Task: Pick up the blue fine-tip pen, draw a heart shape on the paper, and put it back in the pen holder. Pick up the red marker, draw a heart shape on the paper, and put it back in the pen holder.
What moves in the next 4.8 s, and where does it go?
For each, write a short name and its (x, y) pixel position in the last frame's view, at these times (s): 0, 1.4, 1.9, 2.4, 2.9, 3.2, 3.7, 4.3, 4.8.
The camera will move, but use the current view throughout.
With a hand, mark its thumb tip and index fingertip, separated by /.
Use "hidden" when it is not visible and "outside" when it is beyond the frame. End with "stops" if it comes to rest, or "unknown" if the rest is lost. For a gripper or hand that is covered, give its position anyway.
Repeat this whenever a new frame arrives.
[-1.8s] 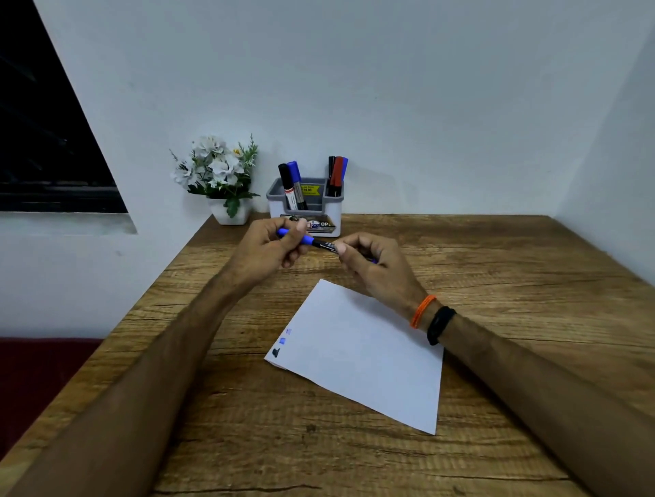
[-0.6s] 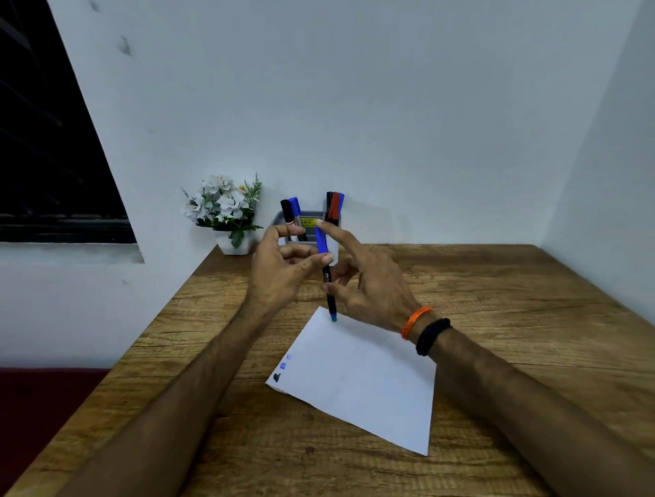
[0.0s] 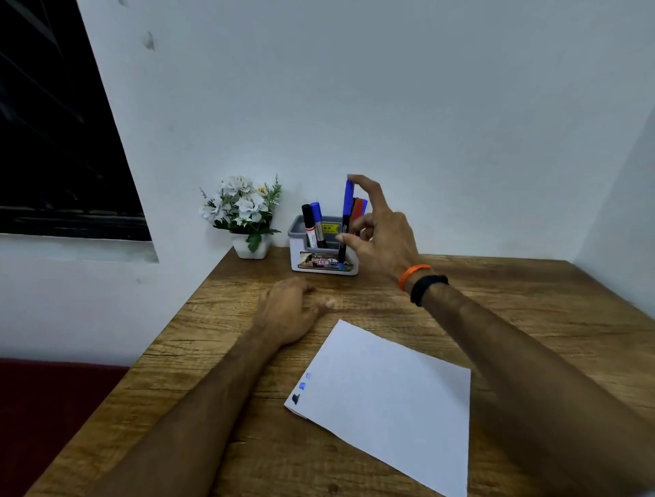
blue-capped black fine-tip pen: (345, 222) (322, 225) stops
red-capped black marker pen: (355, 212) (355, 212) (356, 215) (363, 246) (350, 272) (358, 279) (367, 289) (375, 286) (364, 322)
red pen cap: (356, 208) (356, 208) (360, 197) (340, 214) (314, 267) (312, 274) (310, 286) (307, 300) (305, 310)
left hand: (334, 299)/(314, 285) (342, 296)/(329, 282) (342, 296)/(328, 282) (328, 242)/(331, 243) (322, 266)/(320, 263) (341, 291)/(340, 298) (352, 297)/(358, 303) (352, 315)/(338, 295) (325, 329)/(334, 315)
right hand: (340, 236)/(353, 174) (368, 221)/(373, 211) (353, 209)/(361, 211) (345, 232)/(345, 234) (352, 281)/(356, 275) (351, 282)/(349, 279) (341, 281)/(358, 296) (362, 273)/(357, 275) (328, 336)/(320, 338)

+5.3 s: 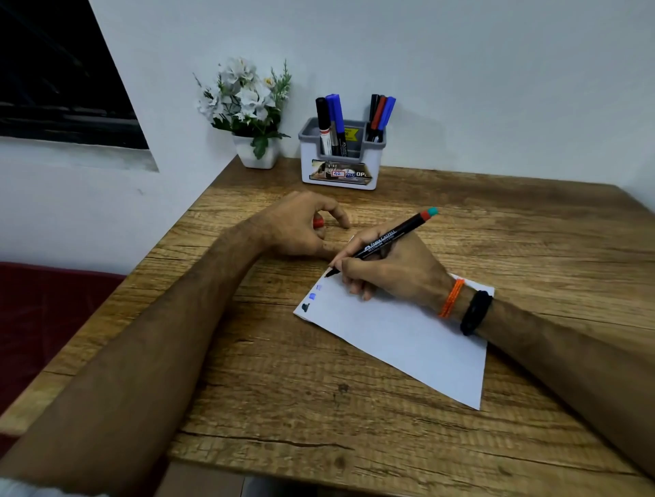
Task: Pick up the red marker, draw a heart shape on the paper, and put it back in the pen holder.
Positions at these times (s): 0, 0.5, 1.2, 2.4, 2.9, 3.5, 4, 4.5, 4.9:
red-capped black marker pen: (382, 242) (377, 247) (378, 247) (379, 246) (381, 246) (411, 203) (407, 190) (398, 195) (380, 197)
red pen cap: (318, 222) (319, 223) (319, 224) (318, 224) (318, 224) (318, 203) (339, 194) (332, 194) (329, 195)
left hand: (343, 251)/(352, 227) (345, 252)/(352, 228) (349, 252)/(352, 227) (345, 252)/(352, 229) (347, 252)/(352, 228) (337, 214)/(346, 207) (340, 200)/(347, 191) (340, 198)/(345, 190) (346, 198)/(353, 191)
right hand: (340, 263)/(336, 266) (335, 269)/(333, 270) (335, 268)/(334, 270) (338, 267)/(336, 268) (338, 267)/(336, 268) (379, 195)/(355, 204) (397, 178)/(392, 185) (402, 187)/(385, 188) (380, 187)/(379, 195)

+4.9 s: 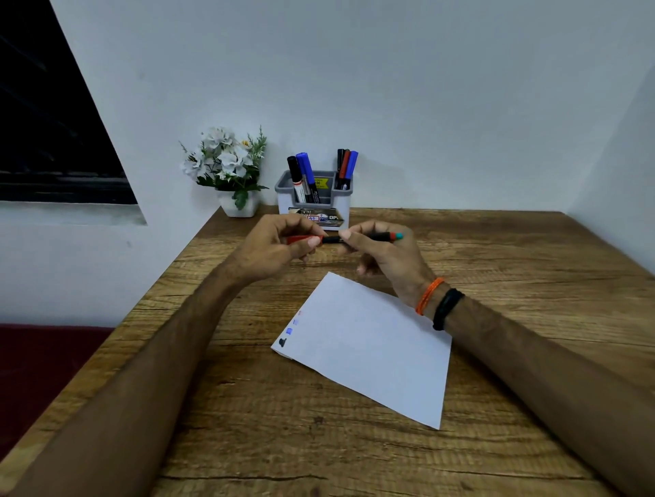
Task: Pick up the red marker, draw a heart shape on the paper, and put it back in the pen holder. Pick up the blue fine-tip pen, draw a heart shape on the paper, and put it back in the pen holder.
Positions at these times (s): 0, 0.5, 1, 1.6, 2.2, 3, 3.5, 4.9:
blue-capped black fine-tip pen: (309, 178) (309, 178) (309, 178) (309, 178) (309, 178) hidden hidden (279, 123)
red-capped black marker pen: (346, 239) (330, 237) (333, 239) (328, 235) (316, 163) (277, 141) (282, 164) (282, 164)
red pen cap: (301, 240) (301, 229) (306, 230) (325, 193) (322, 130) (278, 113) (282, 158) (282, 158)
left hand: (317, 241)/(323, 235) (308, 217)/(314, 233) (313, 216)/(317, 232) (336, 208)/(303, 184) (315, 253)/(293, 244) stops
right hand: (344, 231)/(345, 237) (339, 235)/(341, 246) (341, 237)/(343, 247) (326, 247)/(326, 171) (315, 178)/(328, 105) (279, 152)/(282, 90) (282, 143)/(283, 136) (290, 89)/(294, 75)

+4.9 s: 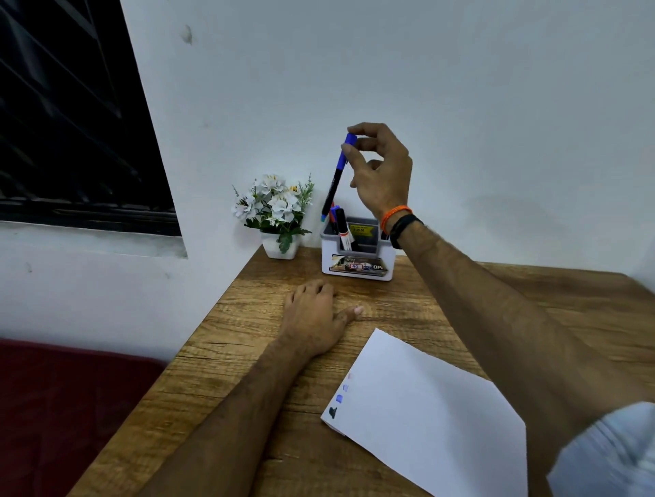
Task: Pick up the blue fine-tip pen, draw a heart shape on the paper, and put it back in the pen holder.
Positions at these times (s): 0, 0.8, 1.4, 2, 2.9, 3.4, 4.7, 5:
blue-capped black fine-tip pen: (337, 177) (327, 224) stops
blue-capped black fine-tip pen: (405, 219) (405, 219) (405, 219) (392, 229) (408, 317) (423, 304) (447, 323) (424, 351)
blue pen cap: (401, 213) (401, 213) (401, 213) (388, 215) (368, 295) (370, 306) (338, 319) (339, 322)
left hand: (359, 304)/(334, 289) (360, 305)/(334, 287) (367, 303)/(357, 290) (367, 303)/(357, 289) (378, 281)/(374, 278) (389, 307)/(385, 318) (376, 341)/(368, 322) (360, 343)/(366, 324)
right hand: (350, 146)/(355, 133) (346, 189)/(344, 187) (410, 222)/(416, 213) (376, 230)/(390, 219) (382, 316)/(390, 294) (395, 286)/(396, 290) (413, 294)/(386, 301) (371, 344)/(364, 346)

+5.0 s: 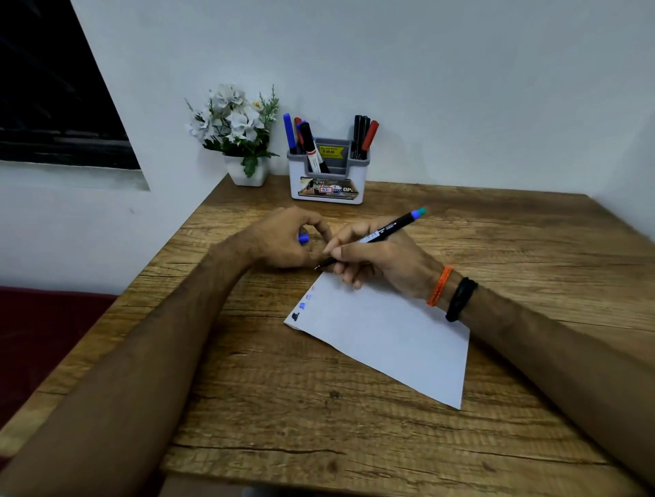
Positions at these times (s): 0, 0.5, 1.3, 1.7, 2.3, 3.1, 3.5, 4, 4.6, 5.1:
blue-capped black fine-tip pen: (372, 238) (368, 247) (368, 248) (369, 250) (371, 247) (368, 249) (382, 229) (400, 203) (360, 205) (353, 201)
blue pen cap: (304, 238) (302, 237) (302, 237) (302, 237) (303, 237) (302, 237) (301, 229) (321, 213) (316, 205) (314, 200)
left hand: (326, 258)/(332, 240) (331, 263)/(332, 242) (328, 263)/(331, 243) (331, 264)/(333, 243) (331, 263)/(333, 242) (331, 264)/(333, 243) (327, 243)/(330, 232) (327, 222)/(332, 206) (333, 209)/(337, 198) (328, 188)/(329, 206)
right hand: (334, 254)/(327, 255) (332, 268)/(328, 269) (333, 269)/(330, 268) (331, 271)/(330, 271) (335, 268)/(333, 269) (330, 268)/(329, 269) (339, 239)/(338, 240) (369, 195)/(364, 201) (368, 198)/(364, 201) (372, 195)/(369, 203)

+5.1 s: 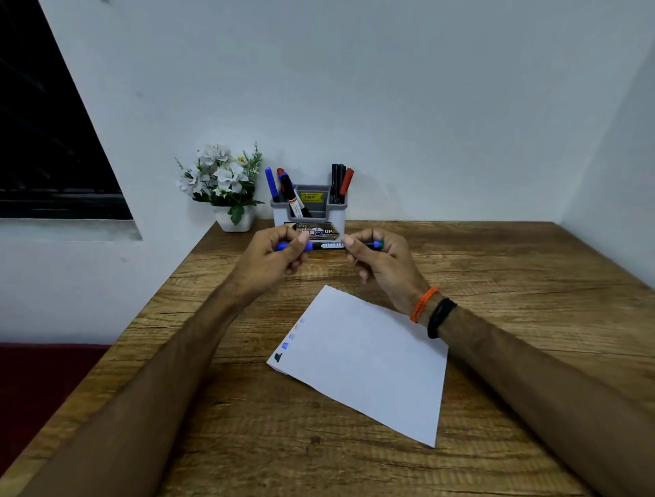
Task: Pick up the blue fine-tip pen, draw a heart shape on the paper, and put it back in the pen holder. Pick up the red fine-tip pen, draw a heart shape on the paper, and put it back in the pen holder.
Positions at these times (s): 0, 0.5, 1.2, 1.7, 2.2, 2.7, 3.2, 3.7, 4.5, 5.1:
blue-capped black fine-tip pen: (331, 245) (334, 241) (323, 248) (308, 201) (281, 153) (279, 184) (283, 180) stops
red-capped black fine-tip pen: (343, 192) (343, 192) (343, 192) (343, 192) (343, 192) (343, 192) (343, 192) (343, 192) (340, 152) (338, 257)
blue pen cap: (295, 246) (301, 240) (320, 212) (311, 170) (286, 130) (278, 180) (284, 172) stops
left hand: (306, 235)/(308, 251) (309, 229)/(305, 249) (324, 238)/(295, 202) (298, 264)/(283, 252) (296, 263)/(280, 254) (296, 263)/(281, 252) (297, 261)/(284, 252) (316, 262)/(307, 250) (316, 262)/(307, 249) (313, 233)/(312, 233)
right hand: (347, 239)/(346, 246) (347, 239)/(349, 241) (315, 261)/(326, 179) (302, 209)/(312, 145) (273, 167)/(289, 109) (281, 169)/(274, 166) (318, 175)/(313, 169) (351, 190)/(357, 182) (340, 140)/(343, 140) (334, 265)/(337, 255)

